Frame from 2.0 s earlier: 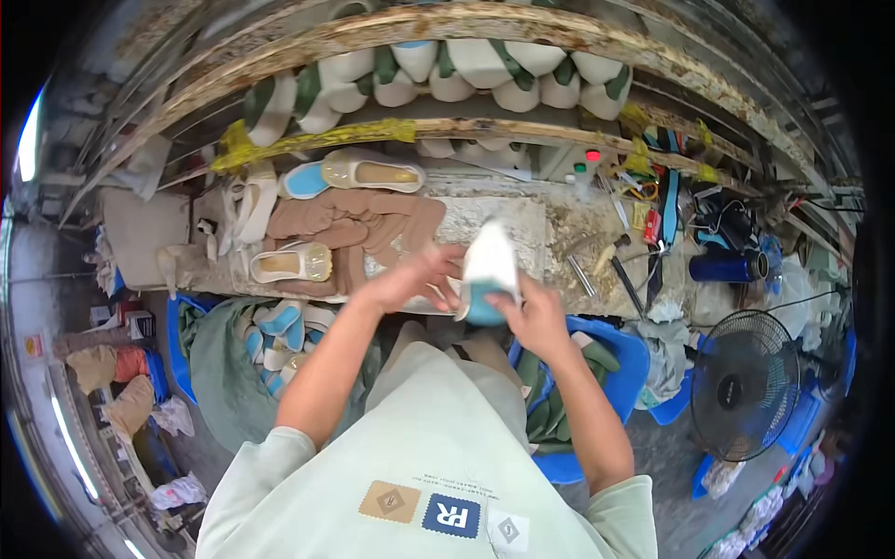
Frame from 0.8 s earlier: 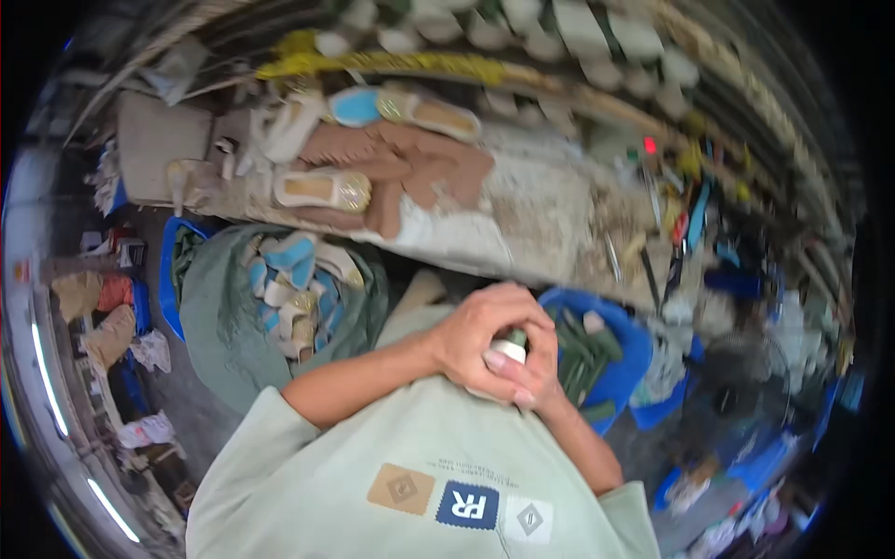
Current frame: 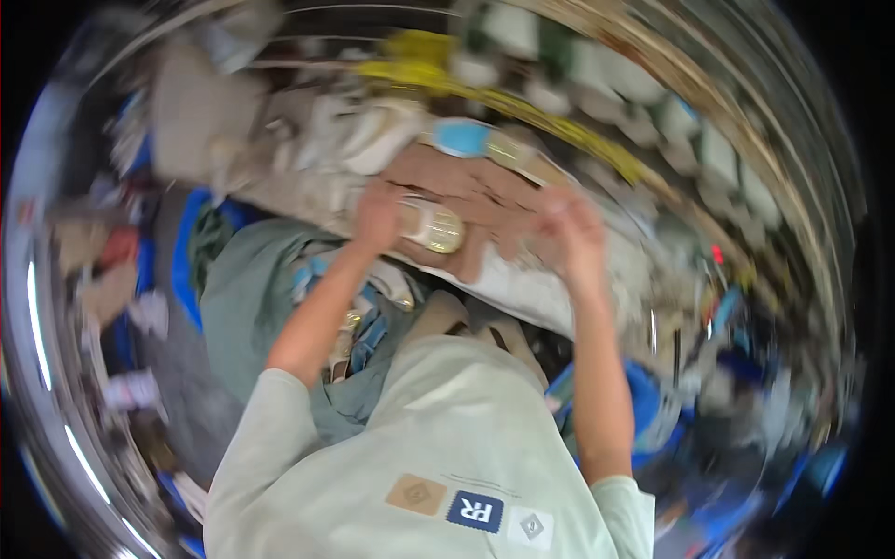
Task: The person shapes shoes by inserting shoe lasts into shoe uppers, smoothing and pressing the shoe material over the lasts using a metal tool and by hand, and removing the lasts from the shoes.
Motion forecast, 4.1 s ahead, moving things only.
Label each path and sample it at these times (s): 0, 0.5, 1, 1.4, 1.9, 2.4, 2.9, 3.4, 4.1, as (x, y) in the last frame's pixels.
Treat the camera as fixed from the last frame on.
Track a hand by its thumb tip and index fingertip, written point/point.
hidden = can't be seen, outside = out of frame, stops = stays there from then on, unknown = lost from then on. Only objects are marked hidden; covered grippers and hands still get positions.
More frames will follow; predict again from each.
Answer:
white shoe with gold glitter toe: (424, 222) (399, 243) (419, 368) (517, 330) (585, 274) (547, 301) (535, 277) (574, 291) (551, 290)
green shoe last: hidden hidden hidden (599, 397) (593, 350) (518, 324) (520, 323) (555, 313) (546, 316)
metal shoehorn tool: (653, 328) (653, 328) (653, 328) (653, 328) (653, 328) (653, 328) (625, 305) (574, 361) (540, 363)
left hand: (391, 210)/(399, 190) (400, 234)/(406, 218) (416, 382)/(413, 362) (525, 308)/(523, 301) (593, 258)/(612, 272) (532, 300)/(534, 290) (529, 323)/(525, 261) (573, 304)/(566, 263) (562, 306)/(540, 271)
right hand: (550, 206)/(547, 196) (528, 428)/(523, 427) (618, 391)/(605, 402) (607, 406)/(604, 403) (589, 399)/(606, 371) (511, 382)/(534, 335) (616, 316)/(616, 317) (562, 369)/(570, 361) (522, 366)/(529, 371)

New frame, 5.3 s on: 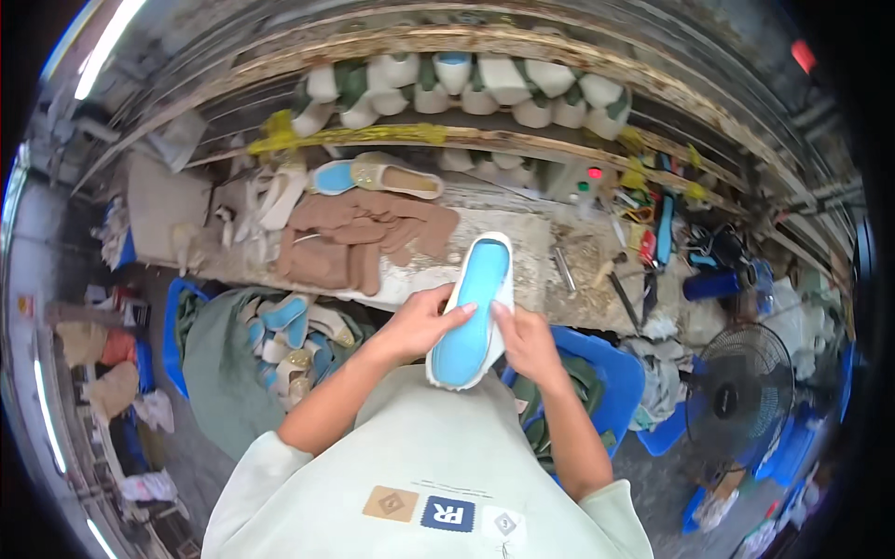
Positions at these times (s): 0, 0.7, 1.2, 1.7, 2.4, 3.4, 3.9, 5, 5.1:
white shoe with gold glitter toe: (471, 310) (443, 411) (445, 400) (398, 189) hidden hidden hidden hidden hidden
white shoe with gold glitter toe: (397, 177) (397, 177) (397, 177) (397, 177) (391, 187) (492, 330) (448, 301) (421, 298) (420, 302)
green shoe last: hidden (455, 388) (450, 379) (426, 173) hidden hidden hidden hidden hidden
green shoe last: hidden hidden hidden hidden hidden hidden (563, 400) (402, 340) (401, 347)
left hand: (472, 312)/(461, 296) (414, 442)/(435, 359) (468, 430)/(476, 344) (299, 278)/(303, 279) (368, 176)/(354, 184) (470, 308)/(469, 317) (444, 284)/(452, 276) (407, 300)/(421, 299) (406, 313)/(420, 309)
right hand: (498, 307)/(493, 316) (443, 425)/(442, 381) (433, 396)/(436, 376) (457, 190)/(443, 189) (491, 394)/(493, 398) (538, 413)/(551, 422) (552, 395)/(568, 390) (416, 351)/(416, 314) (427, 347)/(426, 322)

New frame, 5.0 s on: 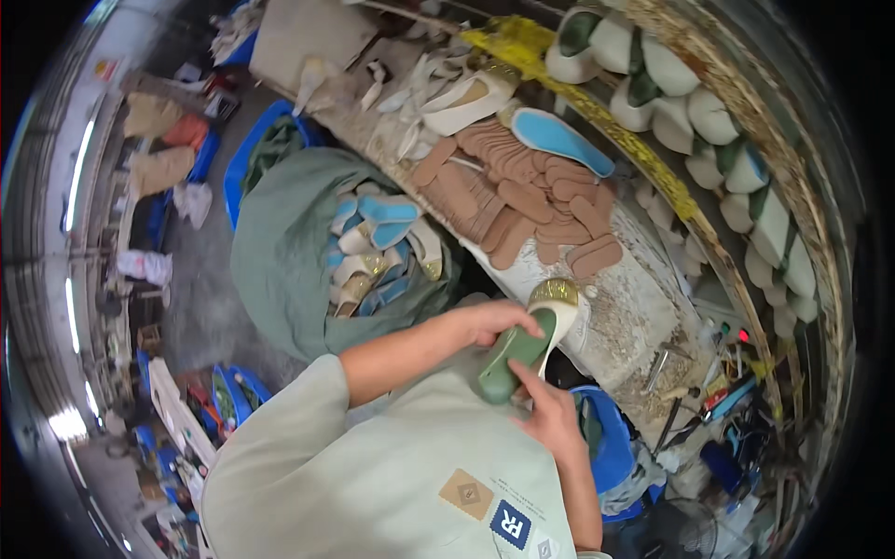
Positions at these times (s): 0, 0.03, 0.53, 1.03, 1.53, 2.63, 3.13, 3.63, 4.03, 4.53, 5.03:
white shoe with gold glitter toe: (551, 321) (547, 324) (542, 286) (630, 310) (657, 327) (637, 342) (624, 329) (573, 305) (571, 303) (564, 306) (573, 311)
green shoe last: (515, 356) (508, 362) (517, 329) (594, 332) (615, 346) (595, 374) (582, 361) (561, 336) (551, 336) (546, 341) (568, 328)
metal shoehorn tool: (657, 368) (657, 368) (649, 330) (602, 395) (670, 363) (651, 352) (588, 404) (554, 384) (548, 386) (561, 379) (621, 371)
left hand: (542, 321)/(549, 320) (533, 331)/(542, 328) (532, 332)/(535, 263) (611, 338)/(626, 288) (618, 353)/(660, 297) (587, 385)/(634, 325) (588, 367)/(620, 307) (578, 319)/(565, 275) (575, 321)/(560, 277) (571, 305)/(552, 272) (574, 327)/(562, 285)
right hand: (526, 386)/(547, 349) (539, 392)/(550, 362) (644, 349)/(645, 345) (585, 404)/(595, 391) (651, 362)/(661, 363) (640, 358)/(649, 359) (579, 419)/(579, 409) (543, 376)/(542, 375) (532, 382)/(534, 380) stops

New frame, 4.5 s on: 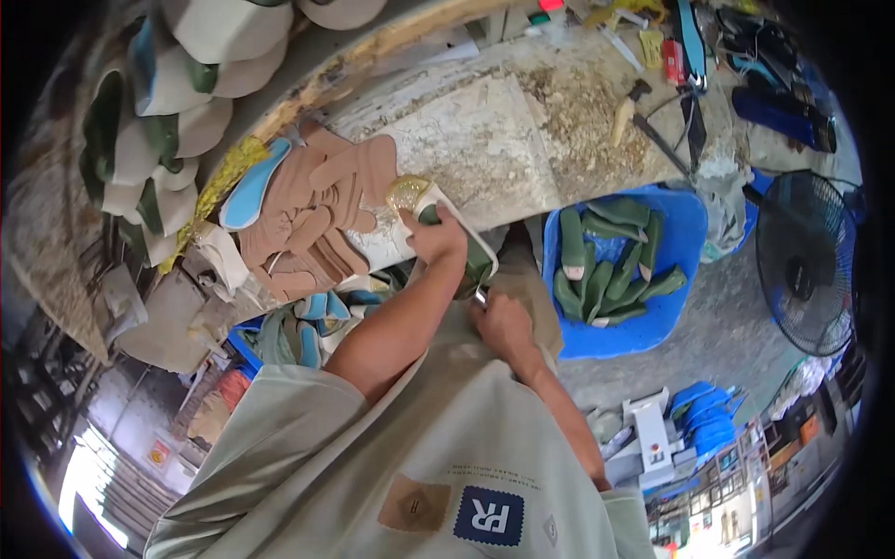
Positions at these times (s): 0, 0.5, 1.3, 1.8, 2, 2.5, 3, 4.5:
white shoe with gold glitter toe: (434, 219) (446, 210) (429, 335) (448, 350) (437, 362) (437, 374) (452, 278) (455, 212)
green shoe last: (464, 252) (461, 223) hidden hidden hidden (412, 367) (428, 269) (419, 267)
metal shoehorn tool: (481, 295) (522, 217) (584, 82) stops
left hand: (442, 206)/(398, 210) (467, 215)/(412, 210) (388, 325)/(388, 304) (364, 382)/(390, 340) (341, 310)/(389, 292) (408, 403)/(408, 380) (422, 270)/(422, 277) (422, 287)/(428, 263)
right hand: (476, 309)/(491, 306) (481, 316)/(487, 305) (438, 317)/(461, 306) (476, 341)/(478, 334) (459, 351)/(460, 338) (456, 318)/(423, 319) (463, 236)/(446, 240) (476, 200)/(459, 207)

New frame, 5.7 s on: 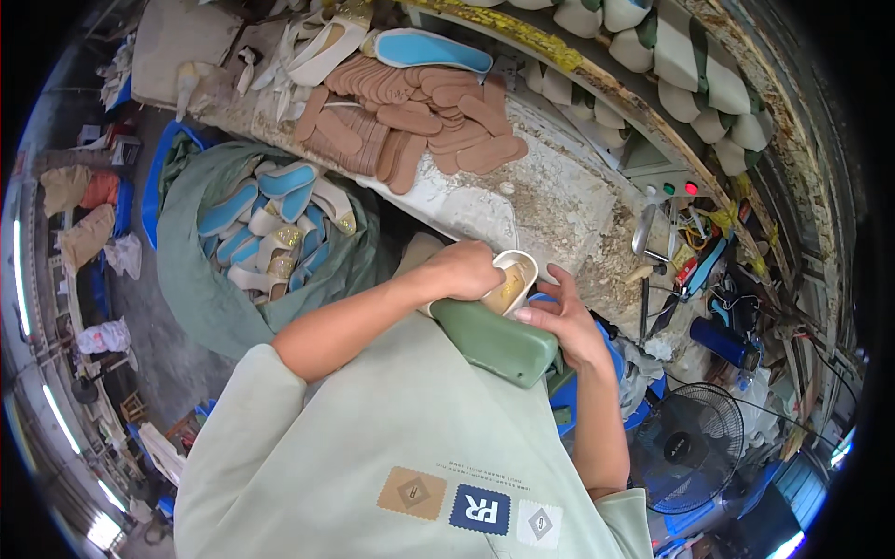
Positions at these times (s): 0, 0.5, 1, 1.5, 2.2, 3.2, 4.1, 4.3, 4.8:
white shoe with gold glitter toe: (509, 282) (514, 293) (521, 311) (515, 316) (508, 334) (532, 335) (539, 312) (544, 313) (544, 325)
green shoe last: (495, 340) (490, 346) (489, 356) (482, 360) (470, 376) (487, 364) (500, 358) (504, 355) (509, 365)
left hand: (499, 278)/(483, 275) (512, 290)/(515, 270) (513, 312)/(501, 302) (509, 324)/(510, 312) (493, 325)/(500, 305) (516, 342)/(514, 320) (530, 324)/(518, 297) (537, 326)/(522, 300) (539, 332)/(536, 308)
right hand: (519, 308)/(547, 270) (520, 309)/(513, 299) (535, 279)/(545, 291) (549, 271)/(562, 278) (527, 310)/(513, 322) (548, 306)/(525, 308) (549, 327)/(579, 300) (540, 335)/(569, 301) (555, 353)/(553, 319)

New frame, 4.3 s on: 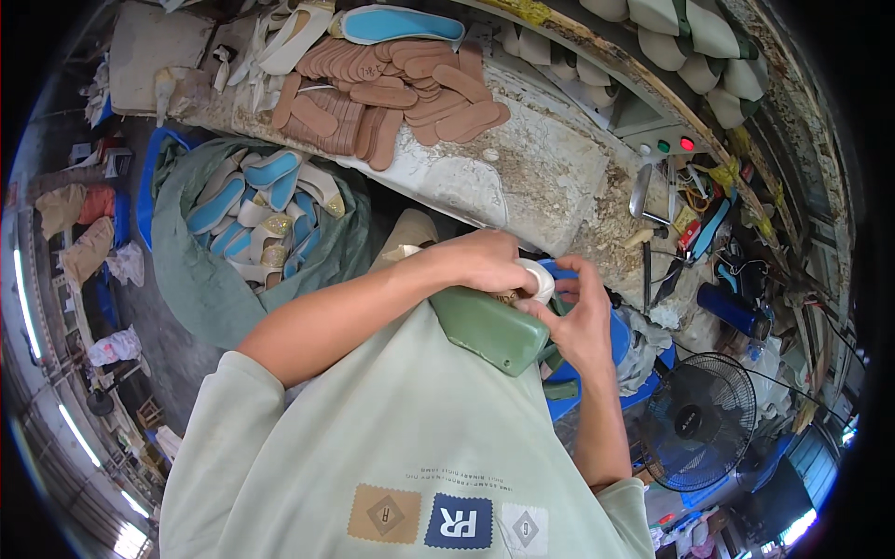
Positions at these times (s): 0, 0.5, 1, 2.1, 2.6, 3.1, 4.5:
white shoe with gold glitter toe: (531, 281) (533, 294) (538, 283) (520, 252) (513, 253) (486, 228) (491, 238)
green shoe last: (491, 328) (499, 339) (498, 318) (493, 287) (488, 283) (474, 257) (499, 265)
metal shoehorn tool: (640, 196) (640, 196) (640, 196) (640, 196) (640, 196) (640, 196) (552, 279)
left hand: (525, 295)/(510, 269) (527, 301)/(525, 276) (525, 289)/(517, 265) (516, 250)/(509, 235) (506, 264)/(498, 230) (493, 226)/(478, 232) (500, 262)/(459, 232)
right hand: (528, 304)/(558, 267) (547, 324)/(544, 287) (524, 340)/(557, 277) (545, 240)/(524, 241) (495, 297)/(534, 250) (498, 265)/(502, 270) (532, 272)/(530, 275)

